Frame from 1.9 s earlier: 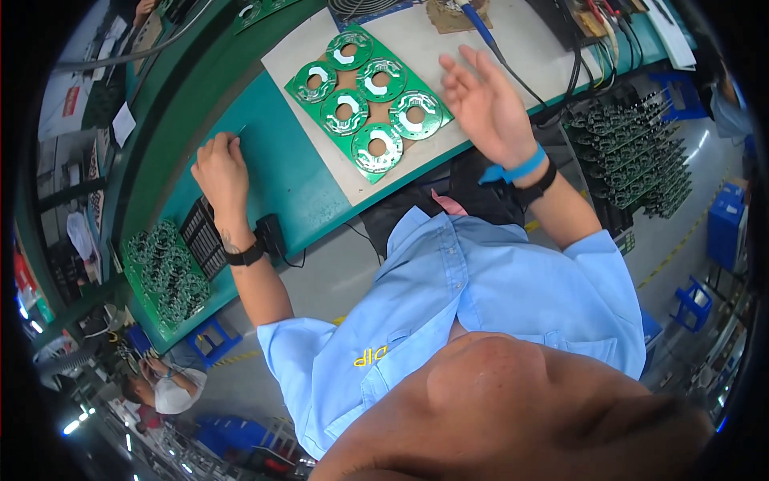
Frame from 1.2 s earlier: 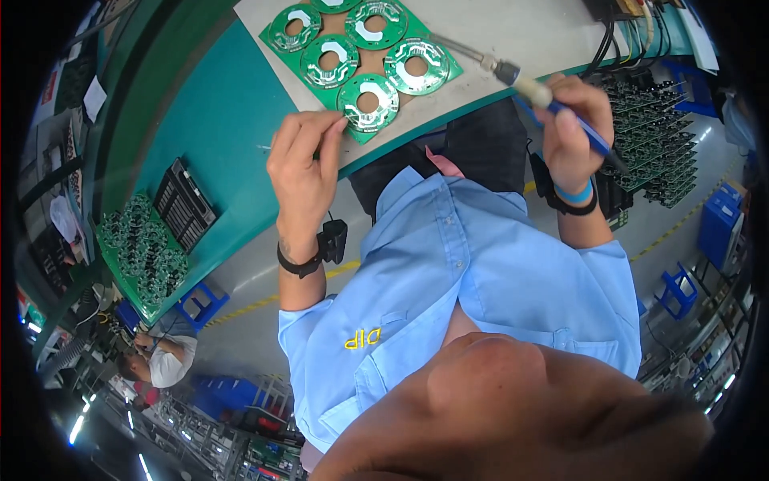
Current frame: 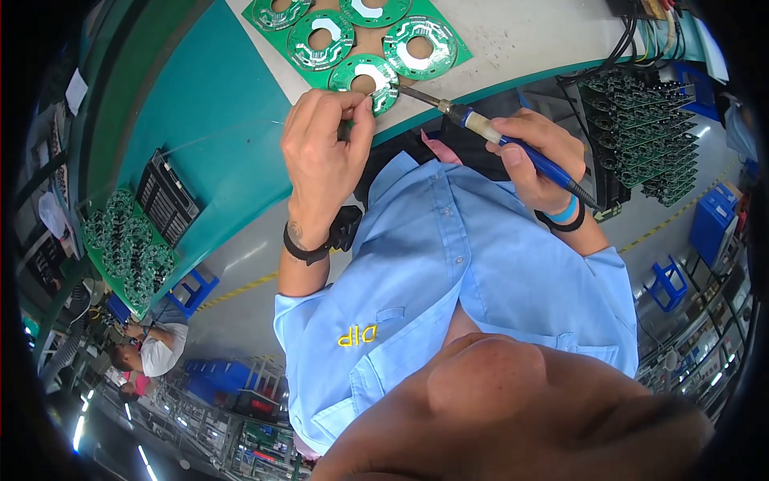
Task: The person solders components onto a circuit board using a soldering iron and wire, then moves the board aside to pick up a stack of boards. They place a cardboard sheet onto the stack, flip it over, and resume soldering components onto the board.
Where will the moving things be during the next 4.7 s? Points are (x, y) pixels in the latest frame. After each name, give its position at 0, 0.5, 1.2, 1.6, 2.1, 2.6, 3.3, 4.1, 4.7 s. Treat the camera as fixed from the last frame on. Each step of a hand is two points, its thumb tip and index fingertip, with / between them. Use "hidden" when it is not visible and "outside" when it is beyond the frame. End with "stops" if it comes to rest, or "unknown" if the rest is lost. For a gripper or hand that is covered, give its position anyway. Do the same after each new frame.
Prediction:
blue-handled soldering iron: (490, 131) (485, 132) (490, 121) (490, 118) (490, 118) (488, 120) (490, 122) outside (490, 123)
thin silver solder wire: (222, 125) (219, 125) (208, 125) (197, 115) (200, 122) (203, 118) (204, 144) (198, 142) (205, 154)
left hand: (365, 105)/(357, 107) (371, 103)/(365, 103) (372, 100)/(367, 95) (370, 99)/(365, 95) (372, 99)/(368, 94) (371, 98)/(364, 97) (369, 102)/(363, 97) (370, 98)/(361, 96) (373, 100)/(366, 101)
right hand: (504, 145)/(496, 120) (497, 151)/(491, 122) (504, 135)/(497, 111) (505, 134)/(496, 109) (504, 135)/(495, 110) (503, 137)/(495, 110) (504, 138)/(496, 110) (548, 4)/outside (511, 132)/(503, 108)

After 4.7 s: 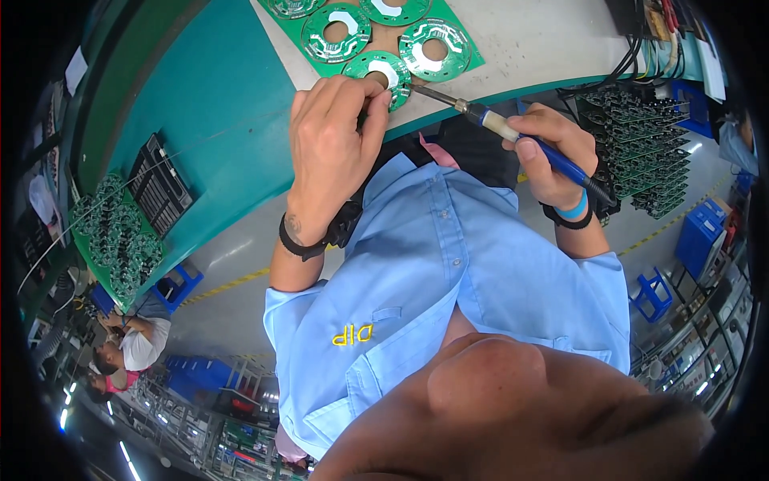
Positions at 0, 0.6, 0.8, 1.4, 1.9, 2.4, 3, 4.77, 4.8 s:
blue-handled soldering iron: (505, 129) (503, 127) (520, 126) (503, 131) (502, 129) (503, 127) (519, 110) (492, 115) (492, 115)
thin silver solder wire: (207, 139) (207, 131) (205, 126) (209, 104) (209, 104) (205, 118) (211, 120) (209, 70) (209, 72)
left hand: (384, 99)/(376, 99) (380, 98)/(373, 96) (373, 98)/(366, 92) (381, 89)/(381, 82) (387, 89)/(387, 82) (373, 86)/(368, 80) (375, 77)/(373, 70) (371, 50)/(369, 42) (369, 48)/(367, 40)
right hand: (519, 140)/(512, 116) (515, 140)/(509, 116) (533, 141)/(530, 118) (513, 157)/(502, 141) (514, 152)/(504, 133) (515, 154)/(505, 132) (535, 125)/(530, 100) (500, 133)/(489, 121) (499, 133)/(489, 121)

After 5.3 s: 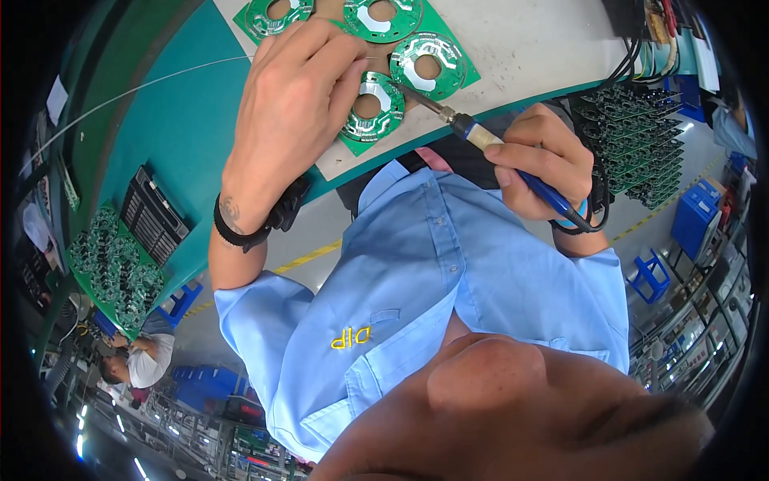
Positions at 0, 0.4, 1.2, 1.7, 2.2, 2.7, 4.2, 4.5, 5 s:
blue-handled soldering iron: (488, 142) (490, 135) (504, 131) (502, 124) (548, 93) (560, 3) (490, 135) stops
thin silver solder wire: (190, 70) (191, 70) (198, 74) (197, 78) (189, 81) (197, 102) (198, 85) stops
left hand: (359, 66)/(358, 58) (363, 78)/(369, 65) (369, 81)/(373, 70) (370, 84)/(374, 76) (359, 71)/(358, 63) (360, 82)/(362, 71) (363, 81)/(372, 68) stops
right hand: (498, 158)/(489, 146) (501, 155)/(492, 144) (513, 152)/(503, 139) (513, 145)/(505, 127) (564, 119)/(561, 89) (568, 33)/(566, 9) (502, 154)/(489, 145) stops

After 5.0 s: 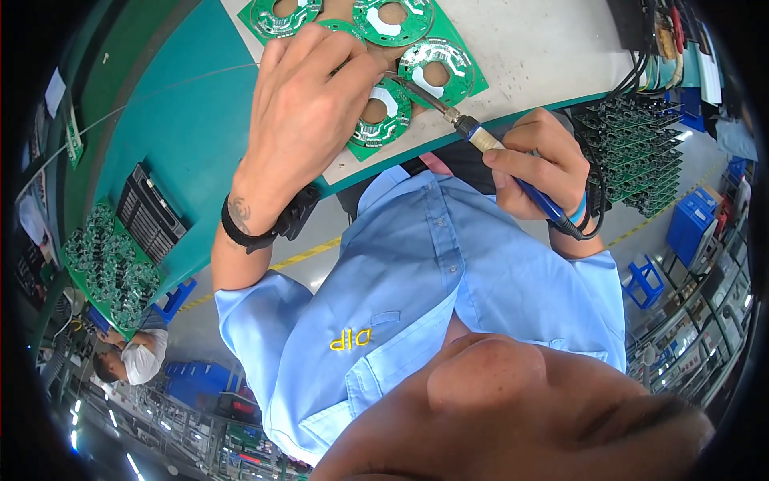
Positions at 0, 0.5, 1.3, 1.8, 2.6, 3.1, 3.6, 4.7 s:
blue-handled soldering iron: (488, 143) (507, 141) (530, 134) (563, 79) (511, 123) (510, 124) (532, 113) (482, 106)
thin silver solder wire: (198, 78) (202, 85) (199, 91) (195, 79) (195, 85) (193, 86) (158, 84) (184, 74)
left hand: (367, 80)/(377, 66) (372, 78)/(377, 65) (372, 77)/(376, 63) (371, 86)/(379, 70) (371, 95)/(384, 75) (373, 88)/(388, 70) (165, 89)/(168, 92) (337, 69)/(331, 63)
right hand: (499, 157)/(488, 154) (522, 155)/(522, 138) (543, 146)/(544, 132) (564, 103)/(566, 79) (526, 139)/(518, 115) (525, 139)/(517, 115) (544, 132)/(536, 107) (512, 131)/(492, 99)

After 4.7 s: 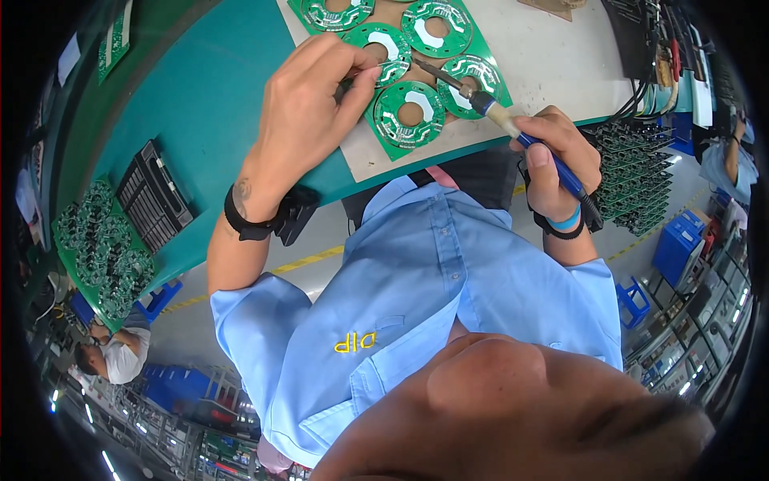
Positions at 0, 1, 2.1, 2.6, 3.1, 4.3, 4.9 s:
blue-handled soldering iron: (505, 120) (494, 114) (499, 103) (515, 108) (558, 76) (500, 104) (497, 103)
thin silver solder wire: (222, 51) (219, 47) (230, 37) (234, 23) (238, 12) (233, 5) (233, 1)
left hand: (374, 72)/(369, 65) (377, 72)/(374, 63) (378, 62)/(370, 58) (376, 60)/(361, 51) (369, 58)/(369, 52) (373, 60)/(379, 47) (377, 58)/(384, 48)
right hand: (530, 143)/(514, 115) (513, 134)/(504, 112) (523, 122)/(509, 99) (538, 131)/(528, 107) (569, 106)/(572, 81) (517, 128)/(512, 109) (516, 129)/(510, 109)

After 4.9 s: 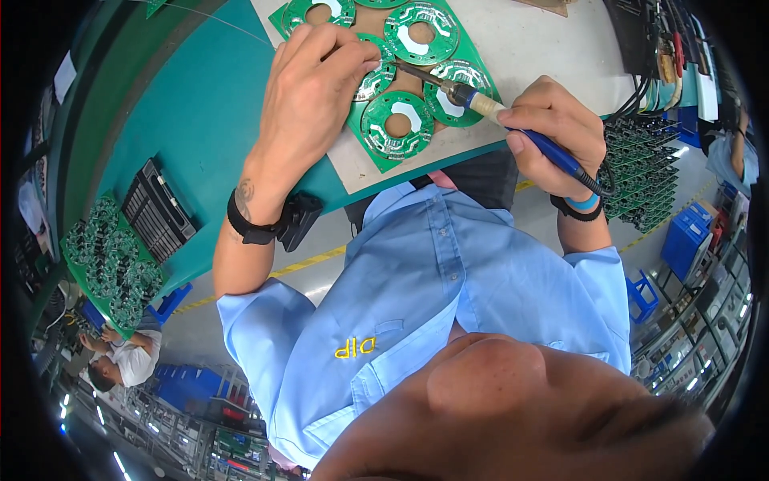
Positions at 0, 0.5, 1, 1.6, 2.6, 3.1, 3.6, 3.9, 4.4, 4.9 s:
blue-handled soldering iron: (490, 108) (490, 108) (488, 110) (524, 100) (503, 88) (488, 91) (488, 90) (492, 98) (484, 99) (477, 100)
thin silver solder wire: (216, 19) (182, 74) (181, 75) (166, 95) (179, 72) (183, 71) (180, 67) (186, 28) (196, 15) (199, 15)
left hand: (367, 65)/(372, 55) (354, 55)/(342, 51) (351, 59)/(341, 55) (334, 51)/(332, 45) (359, 55)/(352, 50) (360, 53)/(354, 47) (355, 49)/(348, 43) (347, 35)/(346, 27) (357, 31)/(359, 22) (362, 34)/(366, 23)
right hand: (510, 134)/(504, 114) (510, 132)/(506, 113) (508, 134)/(503, 114) (544, 125)/(543, 106) (528, 110)/(517, 87) (515, 117)/(502, 92) (515, 115)/(499, 87) (519, 126)/(510, 104) unknown

